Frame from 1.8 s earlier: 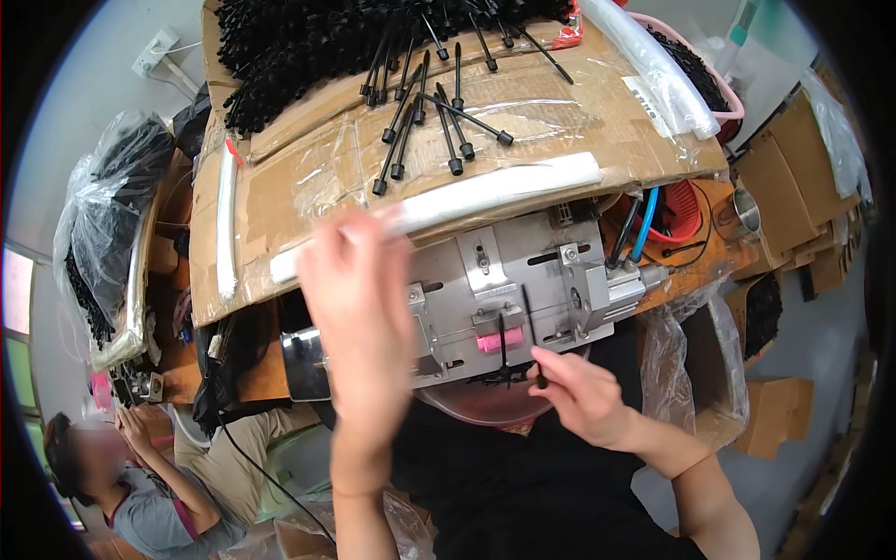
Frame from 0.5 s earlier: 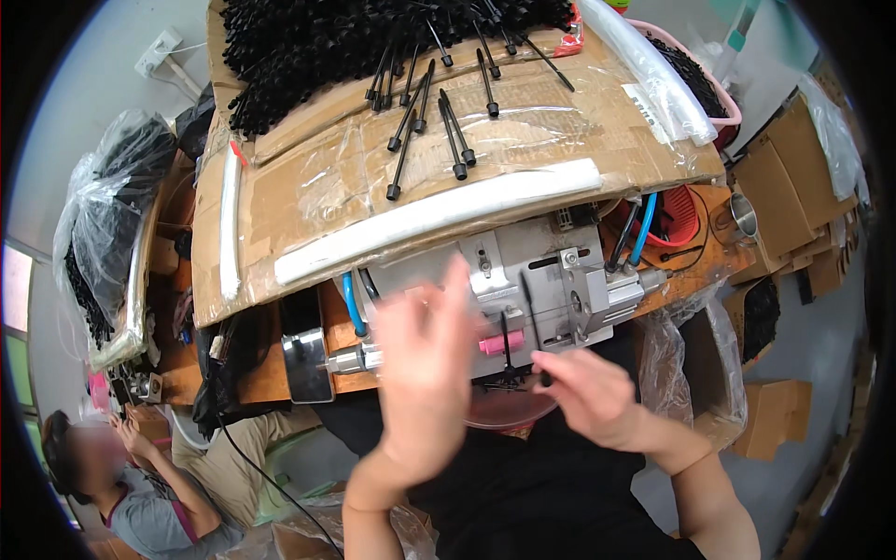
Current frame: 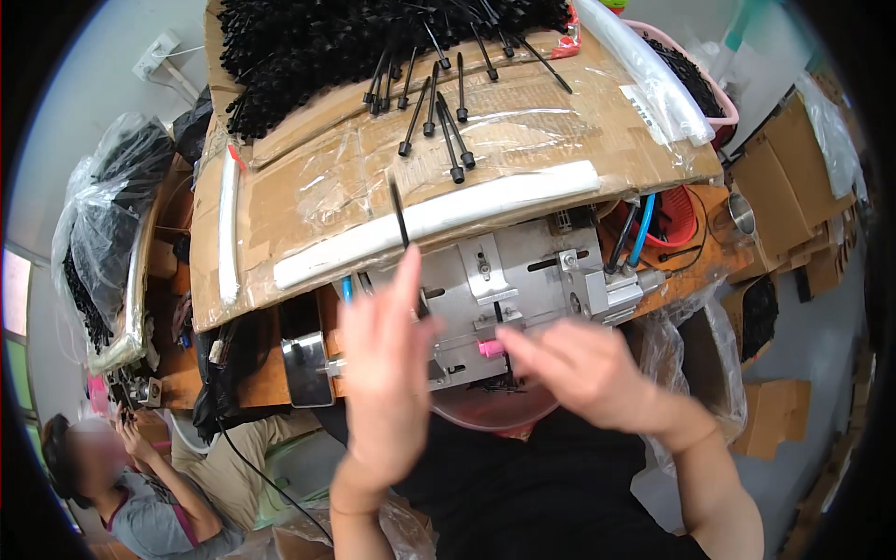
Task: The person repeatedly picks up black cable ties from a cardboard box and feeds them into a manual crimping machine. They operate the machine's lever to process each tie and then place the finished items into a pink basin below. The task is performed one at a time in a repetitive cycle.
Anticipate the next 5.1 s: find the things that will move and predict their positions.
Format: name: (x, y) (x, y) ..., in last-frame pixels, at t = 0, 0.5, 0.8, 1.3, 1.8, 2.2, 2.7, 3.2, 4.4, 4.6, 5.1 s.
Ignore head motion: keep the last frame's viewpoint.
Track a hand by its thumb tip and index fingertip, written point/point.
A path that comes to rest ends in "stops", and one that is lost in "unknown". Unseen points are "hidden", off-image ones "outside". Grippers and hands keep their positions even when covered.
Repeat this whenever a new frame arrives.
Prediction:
black cable tie: (403, 231) (501, 330) (508, 349) hidden hidden hidden hidden hidden hidden hidden hidden
black cable tie: (455, 132) (470, 107) (545, 324) (500, 329) (503, 344) hidden hidden hidden hidden hidden hidden
black cable tie: (448, 143) (448, 143) (448, 143) (449, 145) (377, 227) (504, 326) (504, 352) hidden hidden hidden hidden
black cable tie: hidden hidden (499, 88) (499, 88) (470, 137) (523, 66) (524, 335) (505, 345) hidden hidden hidden
black cable tie: hidden hidden hidden hidden (377, 126) (377, 126) (377, 126) (377, 126) (501, 323) (491, 326) hidden
black cable tie: hidden hidden hidden hidden (397, 108) (397, 108) (397, 108) (397, 108) (633, 115) (627, 173) (500, 335)
black cable tie: hidden hidden hidden hidden hidden hidden hidden hidden (405, 111) (405, 111) (405, 134)
left hand: (428, 325)/(416, 264) (513, 388)/(503, 339) (441, 246)/(446, 197) (412, 186)/(409, 168) (377, 273)/(366, 225) (521, 392)/(515, 346) (502, 404)/(484, 353) (420, 354)/(413, 293) (512, 391)/(505, 341) (506, 390)/(499, 339) (407, 151)/(407, 126)
right hand: (525, 370)/(503, 328) (487, 126)/(467, 107) (551, 382)/(547, 351) (529, 383)/(513, 346) (465, 146)/(459, 123) (534, 105)/(525, 96) (523, 397)/(527, 351) (519, 395)/(517, 337) (679, 169)/(650, 135) (612, 297)/(627, 250) (507, 392)/(502, 348)

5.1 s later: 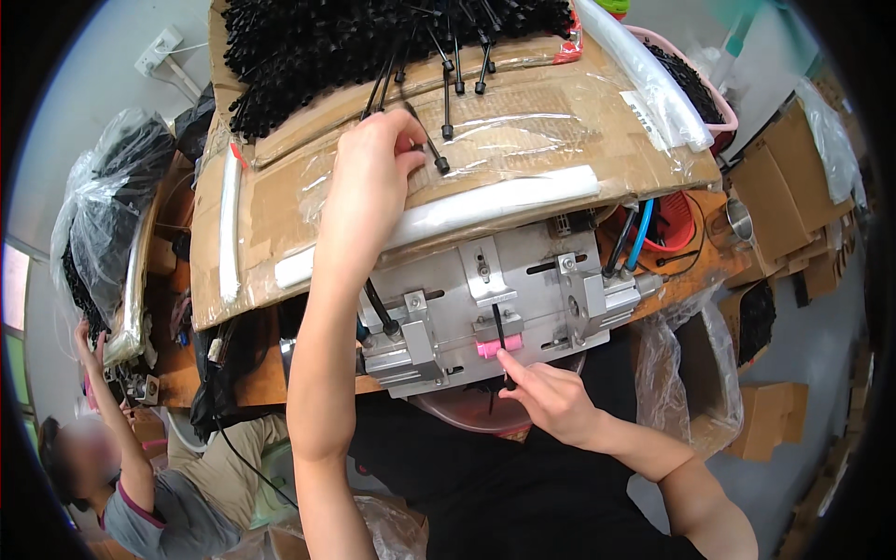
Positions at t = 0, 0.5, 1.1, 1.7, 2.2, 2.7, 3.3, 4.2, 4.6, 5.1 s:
black cable tie: (412, 137) (494, 329) (509, 351) hidden hidden hidden hidden hidden hidden hidden
black cable tie: (427, 140) (427, 140) (427, 140) (463, 306) (499, 327) (504, 345) hidden hidden hidden hidden
black cable tie: (447, 105) (448, 101) (537, 337) (500, 355) hidden hidden hidden hidden hidden hidden
black cable tie: hidden hidden (489, 97) (489, 97) (518, 95) (516, 99) (617, 118) (578, 331) (500, 346) hidden
black cable tie: hidden hidden (386, 94) (386, 94) (386, 94) (399, 94) (487, 325) (500, 322) hidden hidden
black cable tie: hidden hidden (376, 97) (376, 97) (376, 97) (376, 97) (376, 97) (376, 97) (378, 158) (492, 322)
left hand: (412, 154)/(413, 130) (495, 409)/(506, 352) (441, 286)/(459, 225) (464, 388)/(464, 330) (500, 406)/(505, 342) (385, 132)/(400, 108) (495, 395)/(494, 350) (502, 399)/(505, 340) (341, 203)/(353, 181) (505, 396)/(498, 344)
right hand: (506, 393)/(501, 348) (462, 121)/(454, 115) (542, 387)/(538, 344) (538, 264)/(510, 226) (512, 138)/(513, 127) (536, 125)/(546, 114) (669, 96)/(634, 111) (566, 377)/(579, 322) (506, 395)/(500, 348) (518, 85)/(492, 70)

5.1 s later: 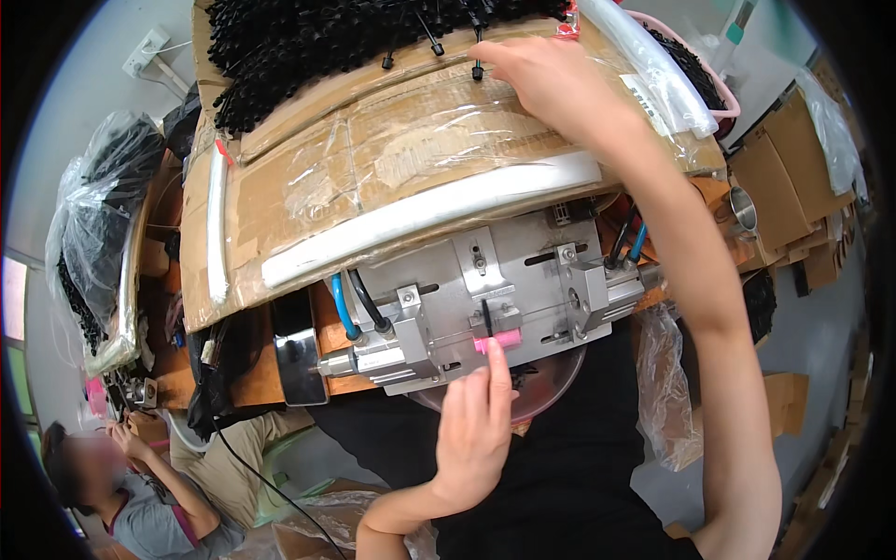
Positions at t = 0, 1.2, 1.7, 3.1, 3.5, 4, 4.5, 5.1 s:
black cable tie: (477, 59) (493, 356) hidden hidden hidden hidden hidden hidden
bunch of black cable ties: hidden outside outside (482, 50) (453, 64) (459, 67) (443, 76) (443, 65)
left hand: (504, 392)/(495, 341) (421, 365)/(406, 296) outside (482, 43)/(476, 9) (450, 71)/(439, 23) (397, 132)/(415, 70) (534, 419)/(519, 411) (391, 218)/(389, 191)
right hand: (509, 69)/(483, 54) (556, 362)/(572, 291) outside outside/(489, 4) (448, 12)/(463, 23) (497, 52)/(475, 5) (517, 77)/(483, 42) (475, 110)/(451, 102)

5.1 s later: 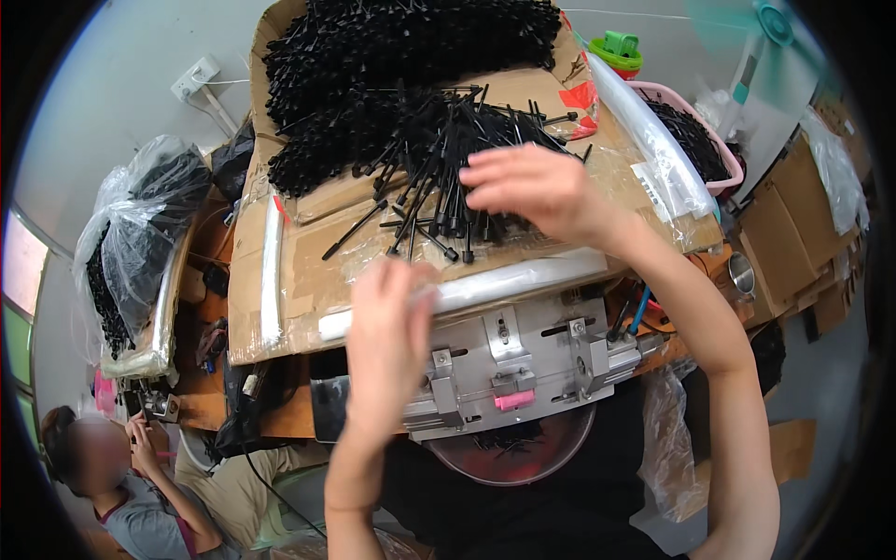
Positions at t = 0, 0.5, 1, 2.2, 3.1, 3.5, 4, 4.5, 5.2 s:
bunch of black cable ties: (473, 161) (491, 174) stops
black cable tie: (412, 245) (404, 274) (489, 382) (509, 394) hidden hidden hidden hidden hidden
black cable tie: hidden (546, 74) (650, 179) (516, 400) (525, 407) hidden hidden hidden hidden
black cable tie: hidden (405, 226) (405, 226) (403, 251) (511, 386) (516, 390) (508, 383) hidden hidden
black cable tie: hidden hidden hidden hidden hidden hidden hidden (482, 221) (506, 380)
black cable tie: hidden hidden hidden hidden hidden hidden hidden (538, 192) (638, 195)
left hand: (426, 297)/(426, 274) (391, 319)/(398, 298) (506, 448)/(498, 401) (377, 307)/(385, 293) (521, 450)/(516, 404) (525, 446)/(522, 405) (511, 442)/(512, 395) (480, 213)/(485, 193) (516, 443)/(514, 399)
right hand: (499, 207)/(480, 201) (611, 58)/(583, 48) (706, 223)/(675, 188) (522, 441)/(521, 402) (551, 466)/(557, 419) (563, 454)/(572, 416) (566, 444)/(573, 412) (537, 210)/(544, 188) (709, 215)/(664, 196)

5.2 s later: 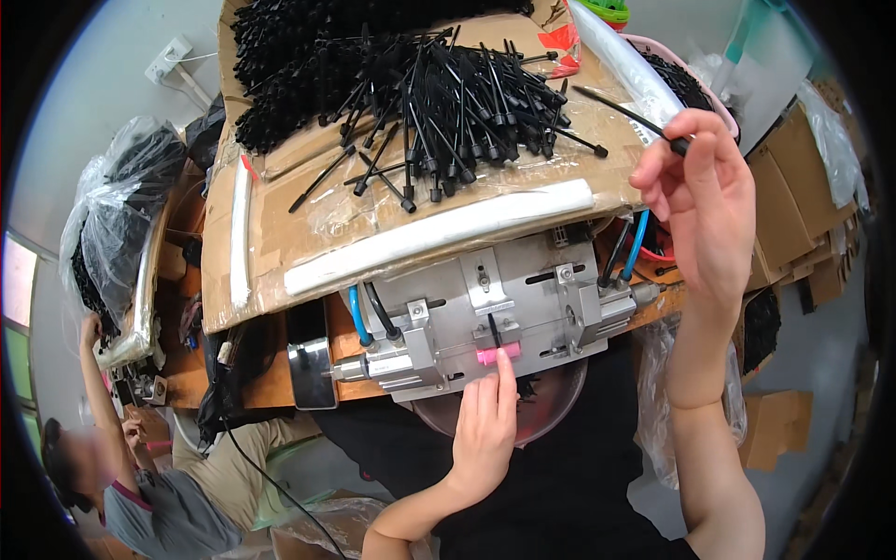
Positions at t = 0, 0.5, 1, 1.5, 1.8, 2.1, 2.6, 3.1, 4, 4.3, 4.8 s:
black cable tie: (630, 116) (553, 338) (495, 337) hidden hidden hidden hidden hidden hidden hidden hidden
black cable tie: hidden hidden hidden (332, 221) (491, 336) (497, 334) hidden hidden hidden hidden hidden
black cable tie: hidden hidden hidden (592, 90) (629, 108) (662, 171) (499, 340) hidden hidden hidden hidden
black cable tie: hidden hidden hidden hidden hidden hidden hidden (383, 175) (328, 175) (496, 335) (498, 329)
black cable tie: hidden hidden hidden hidden hidden hidden hidden hidden (515, 26) (570, 107) (574, 328)
left hand: (507, 403)/(503, 354) (492, 378)/(504, 313) (402, 161)/(400, 153) (369, 299)/(358, 271) (503, 401)/(497, 357) (497, 404)/(503, 350) (485, 417)/(473, 366) (367, 197)/(373, 167) (358, 251)/(328, 179) (512, 399)/(502, 355) (513, 389)/(508, 337)
right hand: (712, 138)/(659, 120) (550, 391)/(550, 352) (516, 398)/(500, 359) (601, 115)/(594, 91) (668, 135)/(637, 114) (652, 265)/(659, 237) (511, 399)/(501, 356) (469, 177)/(460, 169) (522, 48)/(512, 41) (585, 109)/(558, 91) (560, 372)/(576, 325)

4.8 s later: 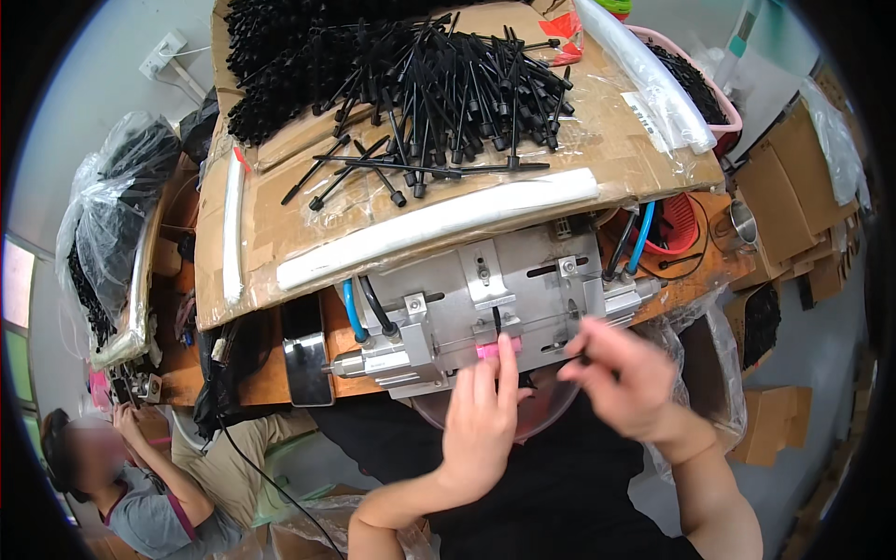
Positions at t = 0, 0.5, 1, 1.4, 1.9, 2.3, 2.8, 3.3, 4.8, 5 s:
black cable tie: (577, 322) (499, 330) (506, 343) hidden hidden hidden hidden hidden hidden hidden
black cable tie: hidden (444, 187) (385, 219) (498, 329) hidden hidden hidden hidden hidden hidden
black cable tie: hidden hidden hidden (636, 68) (512, 338) (496, 338) hidden hidden hidden hidden
black cable tie: hidden hidden hidden hidden hidden (407, 193) (492, 335) (496, 346) hidden hidden
black cable tie: hidden hidden hidden hidden hidden hidden (441, 87) (557, 304) hidden hidden
black cable tie: hidden hidden hidden (482, 174) (482, 174) (482, 174) (482, 174) (482, 174) (515, 341) (498, 338)
left hand: (513, 383)/(508, 330) (469, 203)/(441, 178) (415, 317)/(406, 294) (503, 401)/(503, 349) (425, 224)/(423, 192) (399, 229)/(399, 215) (509, 402)/(501, 356) (452, 365)/(464, 321) (443, 244)/(437, 206) (420, 208)/(416, 188)
right hand: (561, 366)/(578, 319) (503, 394)/(500, 350) (512, 143)/(507, 132) (663, 140)/(652, 95) (519, 396)/(518, 356) (513, 381)/(500, 333) (449, 88)/(442, 84) (540, 370)/(542, 329) (525, 396)/(522, 356) (509, 390)/(504, 351)

